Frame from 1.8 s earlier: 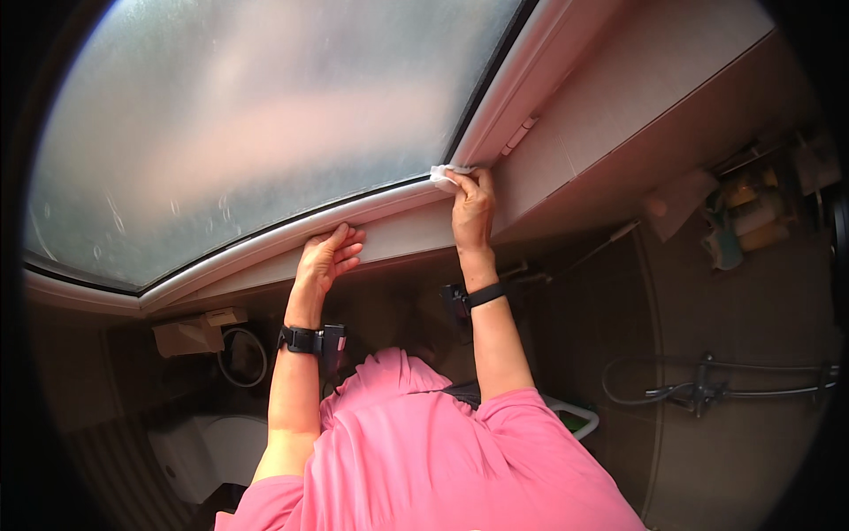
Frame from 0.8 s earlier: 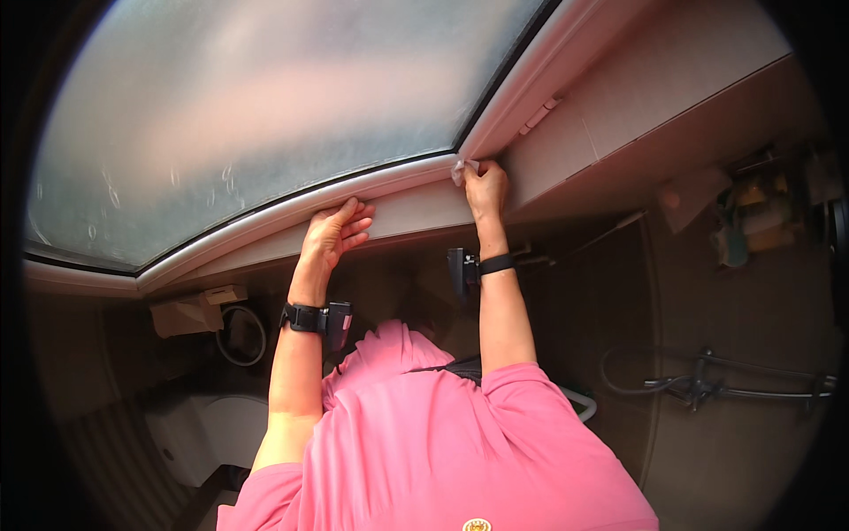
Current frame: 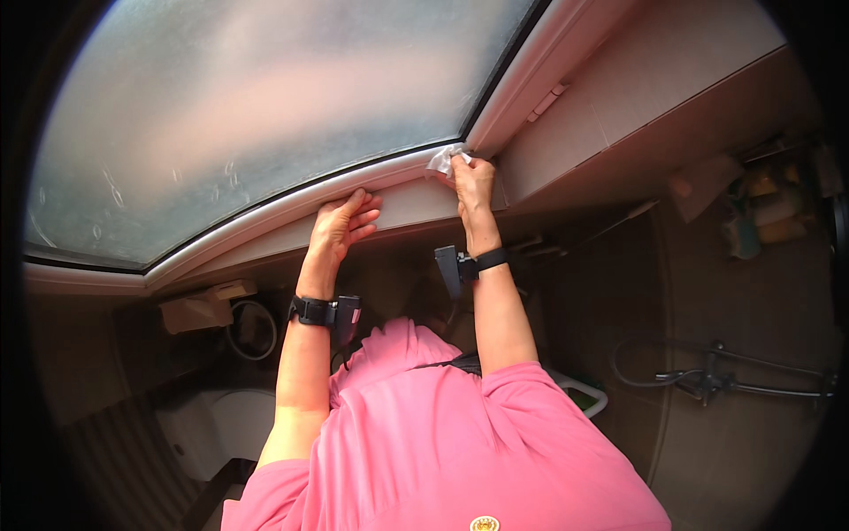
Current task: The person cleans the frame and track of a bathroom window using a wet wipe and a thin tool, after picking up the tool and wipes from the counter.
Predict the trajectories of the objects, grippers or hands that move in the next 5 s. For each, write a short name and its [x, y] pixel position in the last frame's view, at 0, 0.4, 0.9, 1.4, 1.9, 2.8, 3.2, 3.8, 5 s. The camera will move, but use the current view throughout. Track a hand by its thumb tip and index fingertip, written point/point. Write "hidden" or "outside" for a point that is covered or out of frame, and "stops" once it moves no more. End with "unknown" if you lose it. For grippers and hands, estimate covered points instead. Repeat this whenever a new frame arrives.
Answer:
white wet wipe: [446, 161] [404, 169] [388, 176] [368, 183] [429, 148] [468, 160] [391, 184] [409, 192] [349, 181]
left hand: [355, 191]/[363, 197] [357, 188]/[365, 194] [352, 188]/[363, 197] [354, 187]/[362, 195] [353, 187]/[362, 197] [356, 186]/[365, 195] [349, 186]/[358, 195] [350, 187]/[358, 197] [289, 208]/[307, 213]
right hand: [447, 154]/[442, 161] [424, 161]/[418, 166] [413, 161]/[407, 165] [384, 171]/[382, 176] [442, 140]/[437, 143] [475, 153]/[484, 154] [403, 175]/[411, 174] [420, 187]/[414, 183] [349, 171]/[360, 167]

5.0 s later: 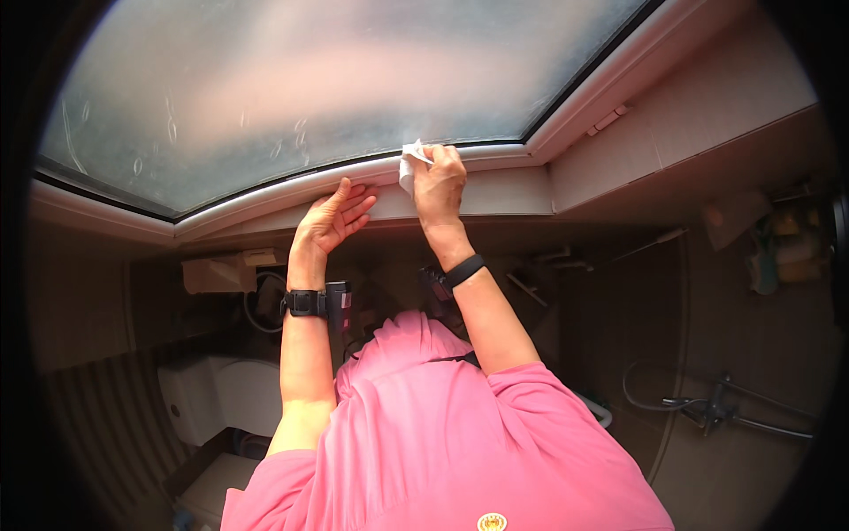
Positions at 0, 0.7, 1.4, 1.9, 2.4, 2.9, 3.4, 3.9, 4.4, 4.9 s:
white wet wipe: [411, 163] [460, 152] [437, 148] [415, 152] [494, 161] [454, 164] [452, 169] [432, 173] [429, 161] [432, 175]
right hand: [413, 153]/[424, 152] [469, 156]/[466, 146] [445, 142]/[453, 145] [423, 149]/[438, 150] [499, 151]/[501, 145] [443, 140]/[457, 143] [442, 140]/[455, 145] [441, 141]/[446, 144] [443, 142]/[435, 141] [443, 146]/[436, 145]

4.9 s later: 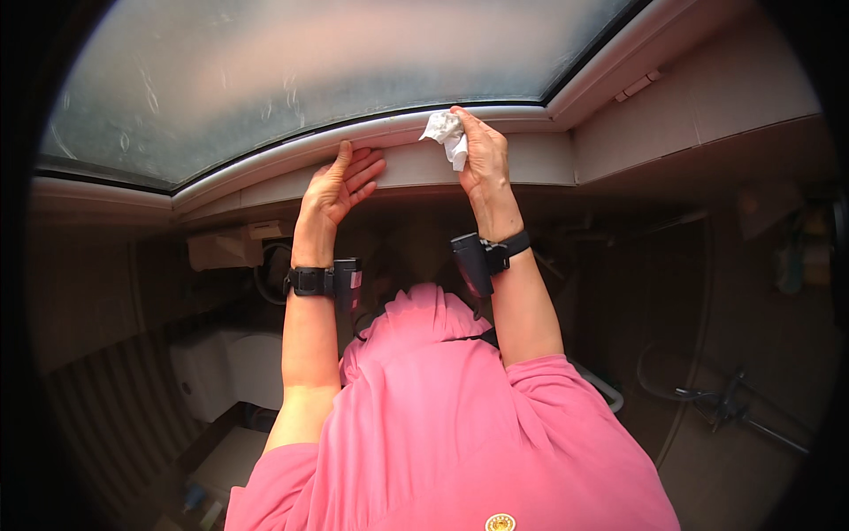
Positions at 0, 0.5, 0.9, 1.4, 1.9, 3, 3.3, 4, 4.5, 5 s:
white wet wipe: [447, 134] [454, 124] [484, 108] [356, 119] [498, 109] [515, 117] [353, 133] [400, 124] [519, 127] [371, 206]
left hand: [346, 138]/[366, 146] [346, 137]/[366, 147] [348, 137]/[368, 148] [348, 137]/[368, 146] [347, 137]/[368, 146] [348, 138]/[369, 146] [343, 138]/[366, 147] [338, 136]/[370, 147] [336, 139]/[361, 150] [307, 144]/[320, 148]
right hand: [459, 104]/[451, 103] [480, 93]/[473, 92] [498, 106]/[508, 102] [377, 104]/[386, 101] [501, 97]/[502, 109] [515, 117]/[526, 111] [362, 140]/[361, 133] [413, 130]/[411, 125] [514, 136]/[513, 128] [390, 190]/[376, 190]

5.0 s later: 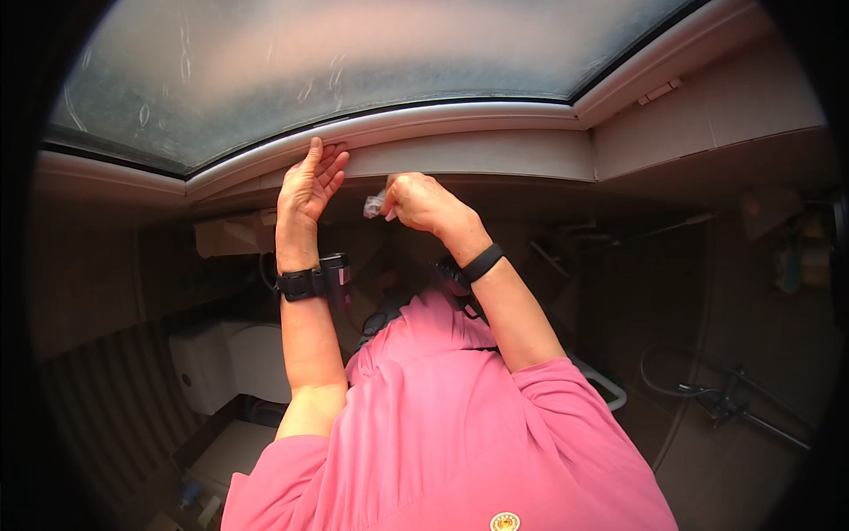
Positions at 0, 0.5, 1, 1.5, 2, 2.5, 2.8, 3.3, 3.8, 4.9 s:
white wet wipe: [378, 206] [425, 138] [408, 141] [333, 147] [462, 113] [456, 96] [455, 97] [572, 144] [539, 113] [551, 138]
left hand: [317, 140]/[331, 145] [308, 139]/[325, 146] [311, 140]/[330, 149] [310, 143]/[329, 149] [306, 143]/[323, 151] [304, 144]/[321, 152] stops
right hand: [398, 191]/[384, 190] [435, 126]/[441, 127] [423, 126]/[430, 135] [346, 133]/[356, 138] [487, 99]/[490, 112] [431, 115]/[434, 112] [445, 117]/[443, 111] [583, 138]/[581, 138] [555, 104]/[557, 114] [568, 133]/[568, 131]

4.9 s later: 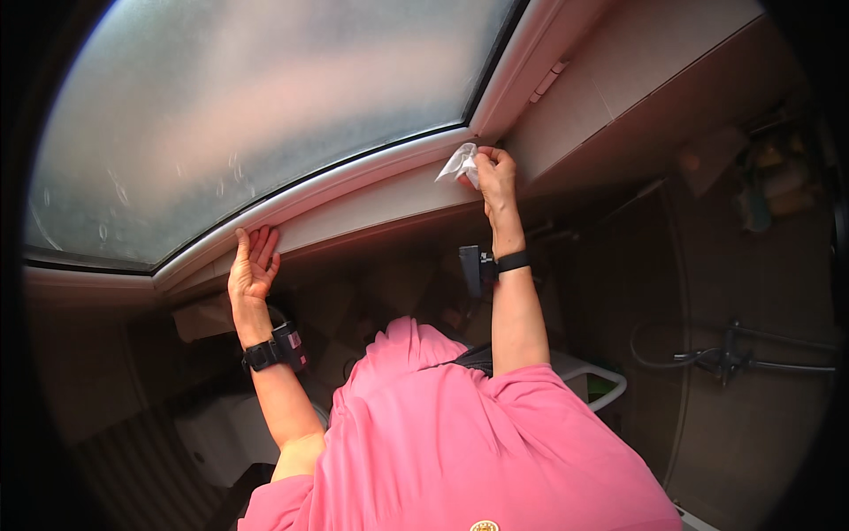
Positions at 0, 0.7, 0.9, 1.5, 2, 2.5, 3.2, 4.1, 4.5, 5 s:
white wet wipe: [460, 163] [455, 132] [459, 127] [453, 134] [454, 147] [453, 163] [457, 157] [434, 158] [440, 149] [447, 148]
right hand: [475, 154]/[475, 151] [464, 135]/[462, 125] [477, 128]/[476, 125] [471, 127]/[471, 115] [470, 146]/[469, 143] [444, 177]/[450, 171] [467, 145]/[472, 147] [442, 147]/[451, 156] [458, 137]/[451, 145] [462, 140]/[477, 140]

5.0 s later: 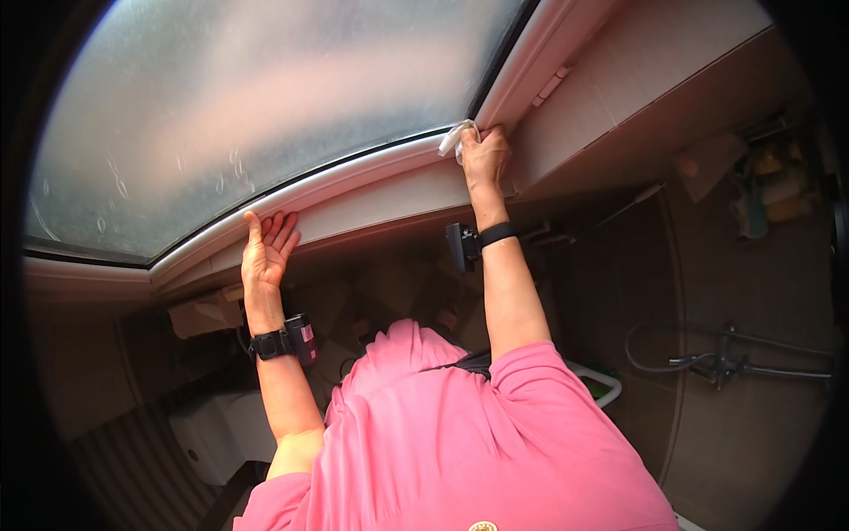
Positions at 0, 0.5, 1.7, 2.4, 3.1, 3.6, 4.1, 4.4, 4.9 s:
white wet wipe: [456, 138] [467, 154] [425, 164] [315, 181] [391, 149] [394, 196] [404, 157] [374, 153] [385, 152]
left hand: [249, 213]/[270, 219] [249, 215]/[270, 220] [250, 214]/[271, 220] [249, 214]/[270, 218] [289, 187]/[307, 181] [329, 165]/[341, 157] [325, 169]/[333, 156] [324, 172]/[330, 156] [323, 176]/[325, 160]
right hand: [471, 130]/[485, 131] [488, 134]/[495, 137] [428, 160]/[435, 159] [334, 169]/[337, 166] [410, 140]/[396, 139] [406, 167]/[390, 165] [403, 154]/[414, 145] [366, 153]/[386, 144] [395, 140]/[412, 137]

